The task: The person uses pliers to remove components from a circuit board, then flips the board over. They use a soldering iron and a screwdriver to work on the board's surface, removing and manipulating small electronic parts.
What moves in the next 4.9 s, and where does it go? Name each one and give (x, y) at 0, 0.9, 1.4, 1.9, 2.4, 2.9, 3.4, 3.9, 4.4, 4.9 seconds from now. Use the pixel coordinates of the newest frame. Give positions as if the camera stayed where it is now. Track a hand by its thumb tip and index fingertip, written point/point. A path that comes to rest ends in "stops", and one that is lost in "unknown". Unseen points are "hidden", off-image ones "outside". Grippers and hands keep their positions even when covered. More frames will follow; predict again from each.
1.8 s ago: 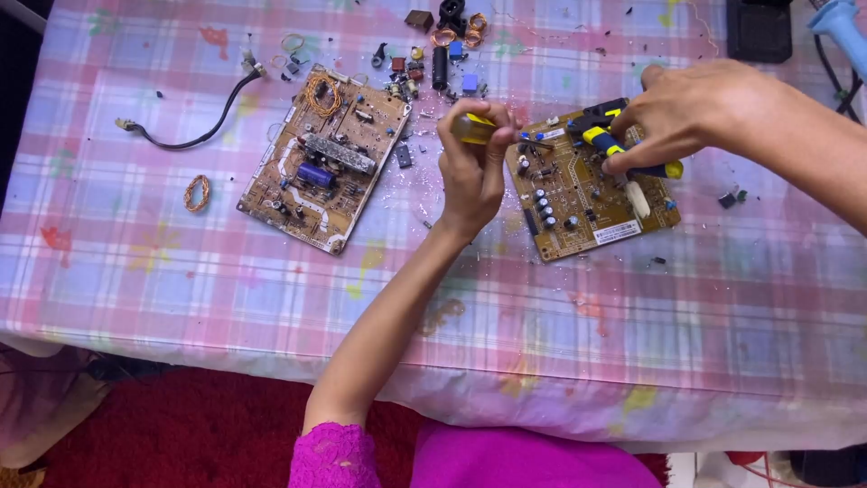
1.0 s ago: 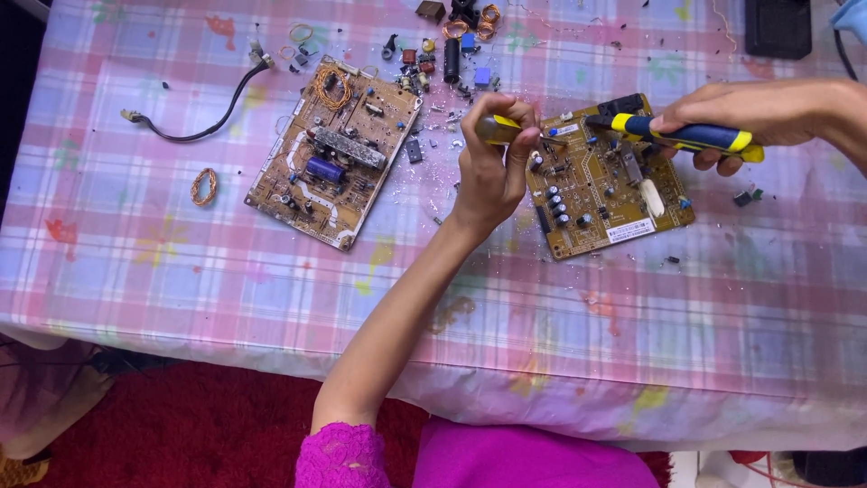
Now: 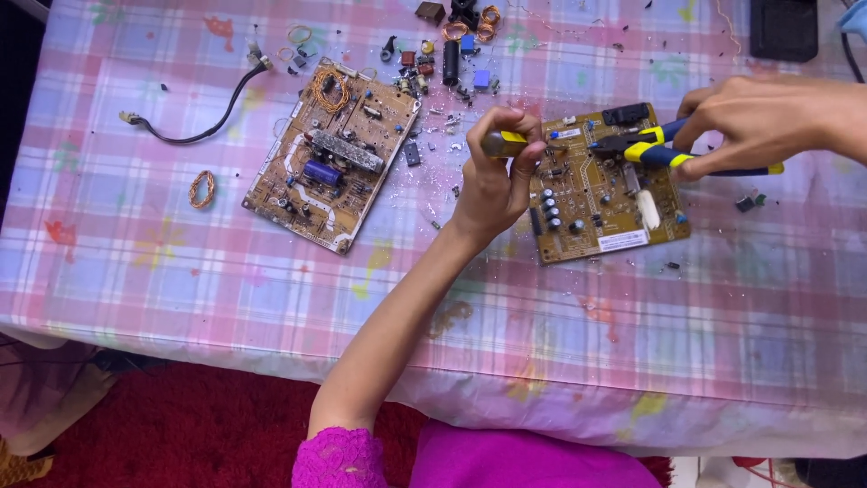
blue and yellow cutting pliers: (657, 149) (659, 154) (652, 163) (643, 138) (643, 132) (643, 135) (646, 138) (646, 147) (649, 147) (674, 132)
yellow-handled screwdriver: (519, 145) (520, 149) (519, 147) (513, 147) (515, 148) (511, 147) (513, 148) (520, 154) (518, 154) (510, 162)
left hand: (537, 148)/(518, 119) (538, 152)/(521, 123) (539, 151)/(519, 123) (534, 149)/(515, 123) (536, 153)/(517, 123) (530, 149)/(512, 124) (534, 151)/(512, 123) (540, 156)/(524, 134) (541, 156)/(522, 133) (532, 160)/(515, 149)
right hand: (677, 173)/(685, 161) (684, 185)/(687, 169) (655, 190)/(667, 170) (648, 140)/(658, 151) (651, 149)/(663, 158) (636, 138)/(651, 137) (666, 141)/(664, 159) (657, 167)/(665, 174) (655, 160)/(654, 173) (695, 177)/(697, 151)

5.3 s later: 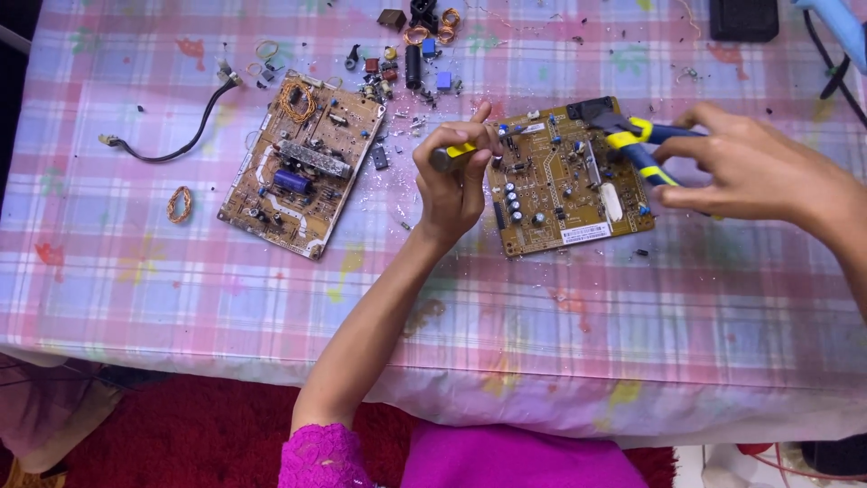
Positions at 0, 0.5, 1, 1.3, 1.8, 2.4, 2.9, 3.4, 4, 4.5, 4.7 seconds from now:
blue and yellow cutting pliers: (634, 141) (624, 152) (685, 101) (677, 108) (684, 108) stops
yellow-handled screwdriver: (465, 152) (483, 161) (467, 157) (493, 154) (586, 191) (705, 134) (778, 118) (793, 126) (761, 130) (714, 153) (644, 196)
square circuit board with green underside: (569, 178) (569, 178) (569, 178) (569, 178) (569, 178) (568, 169) (588, 107) (550, 41) (534, 110) (551, 110) (551, 110)
left hand: (483, 153)/(466, 141) (504, 161)/(488, 149) (486, 154)/(472, 145) (524, 162)/(520, 153) (612, 256)/(621, 263) (552, 224)/(551, 233) (549, 107)/(576, 100) outside (499, 32)/(525, 35) (603, 95)/(615, 90) (642, 195)/(677, 185)
right hand: (656, 196)/(658, 163) (637, 187)/(644, 186) (686, 148)/(693, 124) (673, 153)/(689, 135) (592, 197)/(571, 213) (698, 144)/(703, 128) (771, 119)/(777, 99) (787, 125)/(787, 108) (753, 131)/(754, 118) (711, 153)/(722, 125) (630, 194)/(653, 174)

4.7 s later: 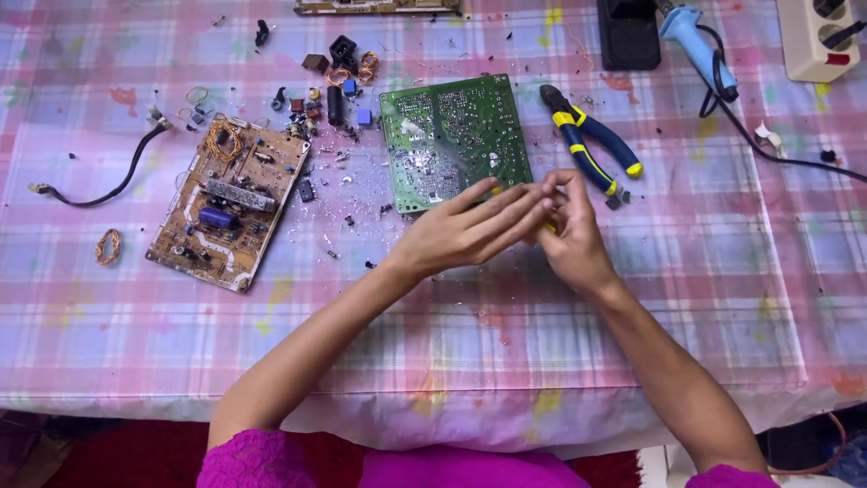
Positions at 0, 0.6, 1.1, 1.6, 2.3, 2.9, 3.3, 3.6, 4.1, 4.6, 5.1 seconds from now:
yellow-handled screwdriver: (531, 214) (318, 136) (358, 148) (371, 157) (362, 157) (347, 153) (350, 154) (379, 163) (356, 157) stops
light blue soldering iron: (688, 35) (688, 35) (688, 35) (691, 32) (685, 24) (673, 95) (630, 121) (626, 122) (692, 83) (585, 180) (582, 177)
left hand: (519, 214)/(546, 204) (341, 138)/(299, 121) (354, 142)/(335, 127) (377, 158)/(358, 144) (365, 158)/(346, 145) (345, 146)/(325, 132) (351, 148)/(335, 129) (387, 163)/(374, 141) (359, 149)/(341, 129) (356, 157)/(336, 137) (355, 156)/(335, 136)
right hand: (529, 213)/(544, 194) (649, 109)/(669, 98) (685, 77)/(707, 84) (688, 75)/(732, 74) (687, 32)/(725, 23) (705, 94)/(714, 95) (660, 111)/(655, 113) (657, 113)/(652, 117) (736, 79)/(721, 84) (615, 164)/(612, 173) (611, 162)/(606, 169)

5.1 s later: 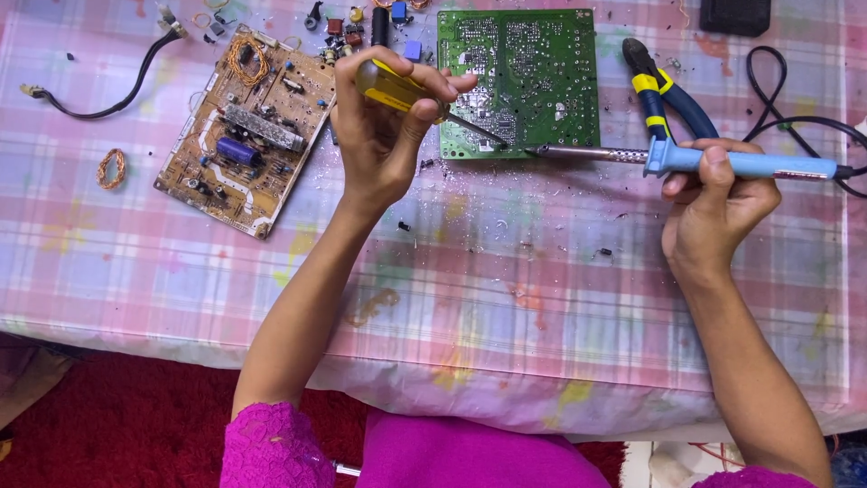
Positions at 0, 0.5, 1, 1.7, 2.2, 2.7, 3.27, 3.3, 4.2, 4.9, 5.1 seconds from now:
yellow-handled screwdriver: (423, 102) (423, 105) (439, 119) (425, 124) (433, 139) stops
light blue soldering iron: (683, 160) (683, 153) (680, 155) (679, 147) (678, 151) (677, 151) (681, 152) (681, 153) (654, 99) (623, 130) (637, 108)
left hand: (430, 100)/(408, 70) (433, 102)/(408, 73) (456, 121)/(431, 94) (437, 129)/(413, 106) (449, 149)/(423, 128) (451, 152)/(428, 133) (448, 151)/(425, 131) (448, 151)/(425, 131) (451, 151)/(428, 131) (440, 142)/(415, 122) (440, 142)/(416, 124)
right hand: (712, 145)/(699, 152) (710, 134)/(701, 149) (705, 138)/(700, 147) (705, 123)/(703, 143) (704, 131)/(706, 149) (707, 133)/(702, 150) (712, 133)/(703, 151) (712, 134)/(704, 151) (647, 92)/(658, 78) (613, 144)/(621, 117) (615, 106)/(637, 96)

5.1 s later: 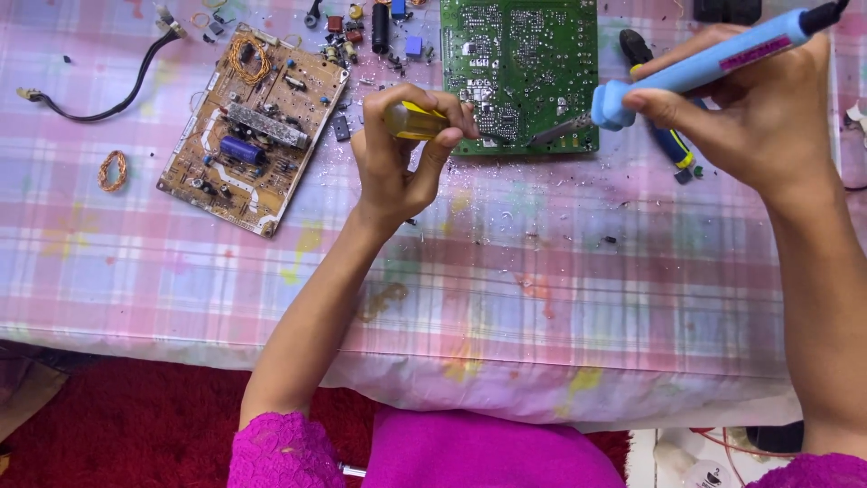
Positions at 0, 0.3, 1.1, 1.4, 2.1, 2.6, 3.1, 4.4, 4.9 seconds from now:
yellow-handled screwdriver: (442, 126) (434, 123) (431, 115) (432, 113) (428, 113) (421, 111) stops
light blue soldering iron: (642, 92) (644, 148) (644, 222) (669, 190) (649, 202) (671, 117) (689, 125) (618, 241) (629, 239)
left hand: (453, 128)/(429, 110) (448, 122)/(420, 104) (443, 112)/(415, 94) (443, 113)/(415, 90) (443, 114)/(412, 95) (433, 108)/(408, 88) stops
right hand: (621, 90)/(642, 80) (642, 138)/(648, 133) (649, 236)/(659, 220) (689, 187)/(689, 186) (654, 208)/(661, 201) (686, 96)/(686, 99) (715, 103)/(718, 120) (617, 257)/(619, 241) (629, 256)/(635, 242)

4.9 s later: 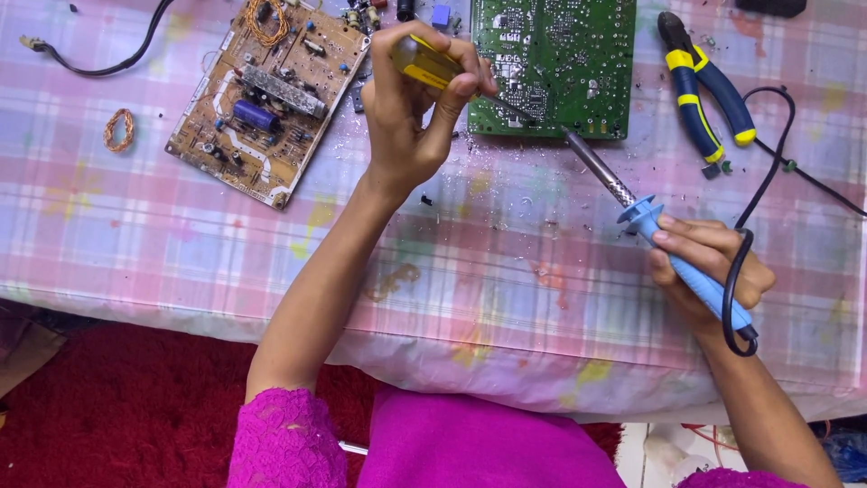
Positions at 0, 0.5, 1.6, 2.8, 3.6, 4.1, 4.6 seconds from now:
yellow-handled screwdriver: (457, 77) (458, 78) (460, 77) (462, 76) (468, 85) (500, 176) (714, 144)
light blue soldering iron: (656, 233) (665, 216) (725, 120) outside outside outside outside
left hand: (469, 74)/(444, 51) (471, 75)/(442, 52) (470, 75)/(446, 52) (475, 73)/(448, 49) (484, 85)/(454, 64) (532, 172)/(516, 162) (559, 176)/(575, 148)
right hand: (655, 250)/(661, 236) (667, 230)/(671, 223) (757, 96)/(752, 119) outside outside (585, 135)/(541, 143) (725, 69)/(683, 57)

